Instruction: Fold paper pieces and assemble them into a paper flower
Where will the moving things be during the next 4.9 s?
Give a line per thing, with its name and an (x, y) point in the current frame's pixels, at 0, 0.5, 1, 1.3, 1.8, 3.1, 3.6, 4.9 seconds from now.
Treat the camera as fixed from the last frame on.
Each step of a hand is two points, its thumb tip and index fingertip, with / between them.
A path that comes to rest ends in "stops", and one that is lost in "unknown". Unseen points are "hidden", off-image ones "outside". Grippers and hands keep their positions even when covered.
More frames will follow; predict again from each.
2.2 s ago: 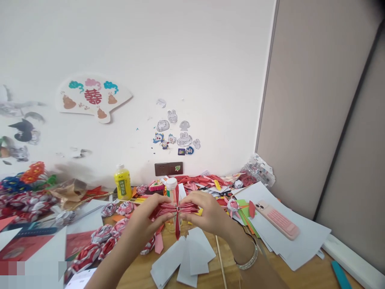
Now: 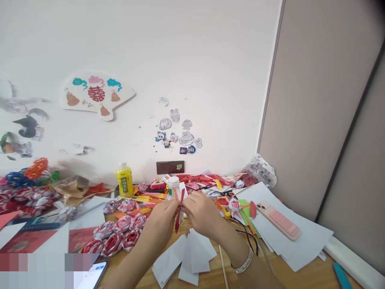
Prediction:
red, pink and white folded paper flower: (180, 206) (181, 209) (183, 213) (184, 218) (181, 207) (154, 185) (178, 203) (180, 203)
left hand: (172, 214)/(178, 220) (176, 211)/(180, 222) (179, 213)/(181, 223) (180, 216)/(178, 235) (180, 210)/(176, 225) (156, 193)/(158, 198) (178, 209)/(177, 210) (173, 206)/(176, 210)
right hand: (183, 208)/(185, 213) (183, 211)/(183, 215) (185, 214)/(186, 217) (187, 217)/(195, 227) (183, 202)/(188, 220) (192, 197)/(188, 188) (187, 204)/(183, 196) (186, 204)/(188, 211)

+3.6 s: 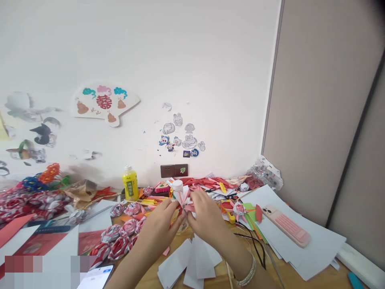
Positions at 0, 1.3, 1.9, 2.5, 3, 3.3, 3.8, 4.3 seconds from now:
red, pink and white folded paper flower: (182, 206) (184, 206) (187, 196) (181, 200) (179, 202) (184, 204) (183, 203) (184, 200)
left hand: (182, 212)/(181, 214) (177, 210)/(181, 214) (180, 202)/(174, 190) (178, 202)/(180, 205) (175, 203)/(178, 206) (180, 206)/(183, 210) (175, 211)/(179, 217) (184, 217)/(190, 207)
right hand: (191, 208)/(187, 200) (190, 208)/(192, 215) (187, 204)/(189, 199) (193, 205)/(190, 186) (189, 207)/(186, 196) (188, 207)/(188, 208) (187, 206)/(189, 214) (191, 206)/(185, 213)

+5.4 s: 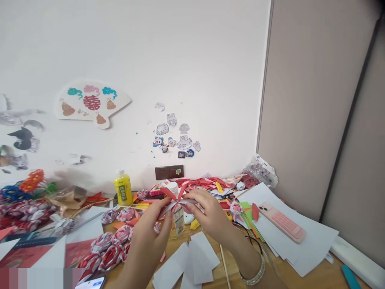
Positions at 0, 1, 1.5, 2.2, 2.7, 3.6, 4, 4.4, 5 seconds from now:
red, pink and white folded paper flower: (178, 201) (179, 209) (180, 210) (179, 210) (180, 211) (185, 209) (176, 203) (181, 208) (179, 210)
left hand: (172, 211)/(172, 201) (174, 214)/(177, 211) (172, 216)/(181, 212) (172, 217)/(178, 220) (176, 217)/(178, 212) (171, 214)/(178, 213) (166, 207)/(167, 198) (177, 212)/(176, 205) (173, 216)/(179, 218)
right hand: (188, 204)/(180, 201) (182, 216)/(180, 198) (188, 208)/(187, 215) (185, 211)/(185, 214) (186, 216)/(187, 212) (196, 204)/(196, 209) (195, 206)/(190, 192) (185, 208)/(182, 202) (183, 210)/(185, 217)

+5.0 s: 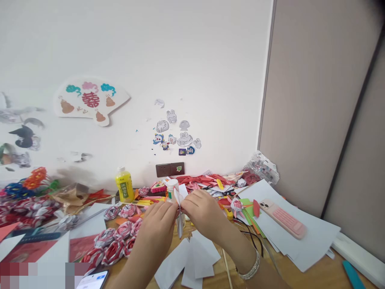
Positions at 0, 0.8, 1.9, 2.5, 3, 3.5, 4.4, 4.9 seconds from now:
red, pink and white folded paper flower: (180, 207) (182, 213) (179, 212) (184, 210) (184, 210) (181, 218) stops
left hand: (173, 213)/(179, 215) (178, 217)/(181, 226) (182, 211)/(179, 227) (180, 215)/(183, 212) (178, 210)/(177, 200) (183, 222)/(178, 237) (190, 223)/(186, 229) (191, 221)/(185, 217)
right hand: (184, 207)/(186, 213) (185, 215)/(183, 218) (182, 210)/(184, 221) (185, 213)/(186, 212) (187, 210)/(185, 211) (183, 219)/(179, 219) (189, 217)/(186, 226) (185, 219)/(188, 228)

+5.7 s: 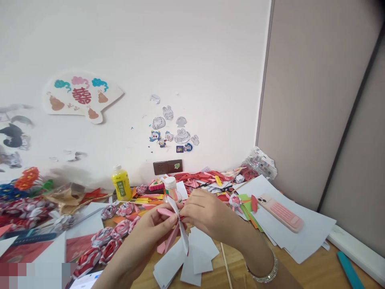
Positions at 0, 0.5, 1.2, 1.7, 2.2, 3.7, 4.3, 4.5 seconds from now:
red, pink and white folded paper flower: (178, 217) (179, 214) (179, 214) (178, 213) (178, 213) (173, 197) (176, 205) (176, 206)
left hand: (182, 218)/(176, 224) (186, 210)/(183, 204) (179, 212)/(176, 212) (172, 216)/(176, 206) (172, 217)/(176, 226) (167, 198)/(169, 198) (174, 202)/(176, 207) (175, 204)/(174, 203)
right hand: (183, 218)/(183, 223) (186, 213)/(185, 224) (186, 213)/(183, 219) (183, 211)/(182, 215) (185, 210)/(188, 220) (189, 203)/(187, 178) (184, 205)/(180, 207) (181, 207)/(183, 205)

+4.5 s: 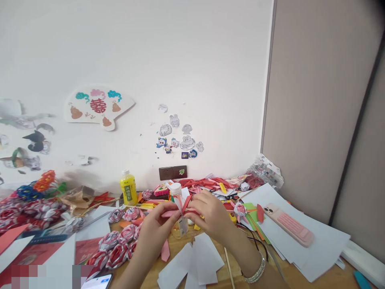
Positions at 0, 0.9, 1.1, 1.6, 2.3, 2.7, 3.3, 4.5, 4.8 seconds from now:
red, pink and white folded paper flower: (182, 212) (184, 215) (185, 217) (187, 228) (187, 231) (187, 233) (185, 234) (186, 230) (184, 228)
left hand: (181, 210)/(180, 209) (184, 213)/(183, 206) (187, 217)/(184, 214) (188, 215)/(183, 221) (189, 218)/(181, 223) (189, 220)/(180, 225) (186, 222)/(181, 221) (184, 222)/(183, 225) (183, 221)/(181, 225)
right hand: (187, 213)/(188, 211) (189, 212)/(185, 206) (191, 216)/(186, 210) (189, 219)/(191, 216) (187, 220)/(190, 216) (188, 220)/(191, 217) (185, 222)/(185, 218) (187, 221)/(186, 222) (189, 219)/(187, 224)

